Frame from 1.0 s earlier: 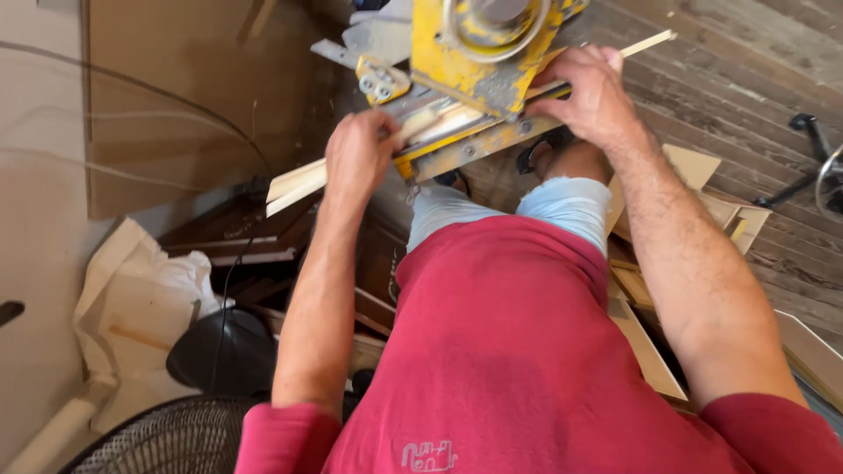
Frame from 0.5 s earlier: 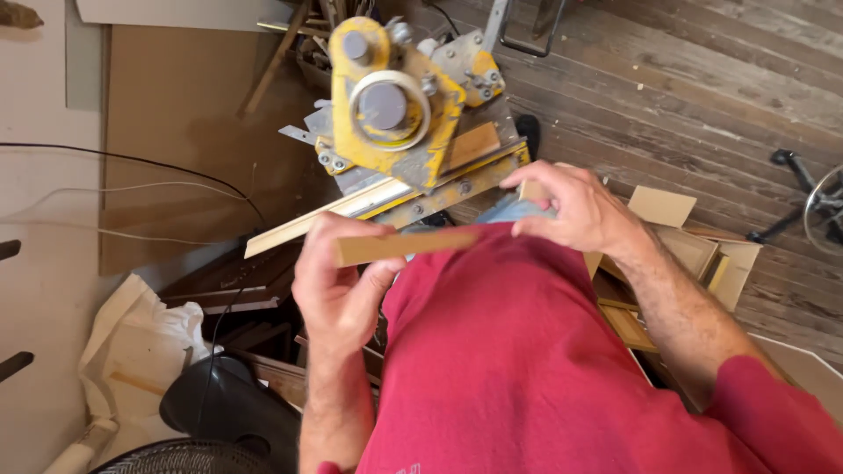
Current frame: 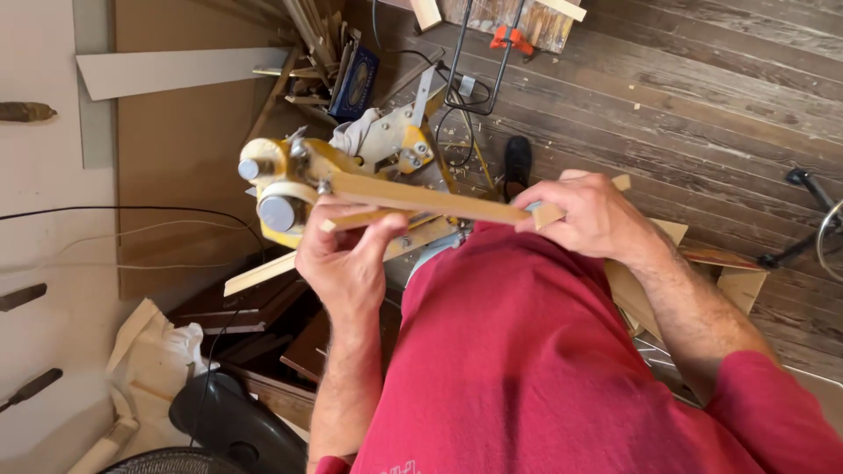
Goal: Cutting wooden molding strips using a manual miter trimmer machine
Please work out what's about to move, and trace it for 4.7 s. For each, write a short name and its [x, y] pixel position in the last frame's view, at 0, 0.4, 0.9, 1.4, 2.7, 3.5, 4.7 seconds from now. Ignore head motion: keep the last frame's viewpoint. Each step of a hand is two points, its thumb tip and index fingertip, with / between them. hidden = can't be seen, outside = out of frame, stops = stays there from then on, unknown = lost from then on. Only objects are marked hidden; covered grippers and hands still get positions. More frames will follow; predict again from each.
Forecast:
long pale wooden molding strip: [428, 200] [665, 105] [570, 24] [529, 20] stops
pale wooden molding strip: [584, 199] [671, 118] [563, 15] [543, 128] [462, 213] hidden [424, 179]
short wooden molding strip: [366, 220] [426, 188] [446, 196] [439, 207] hidden hidden hidden
left hand: [402, 215]/[375, 209] [467, 188]/[433, 178] [482, 200]/[430, 173] [451, 214]/[455, 191] [344, 331]/[352, 317] [413, 204]/[412, 197] [445, 206]/[415, 189]
right hand: [526, 225]/[522, 208] [653, 126]/[672, 115] [551, 36]/[570, 12] [543, 138]/[545, 143] [432, 219]/[426, 202] [417, 182]/[407, 176] [423, 181]/[412, 178]

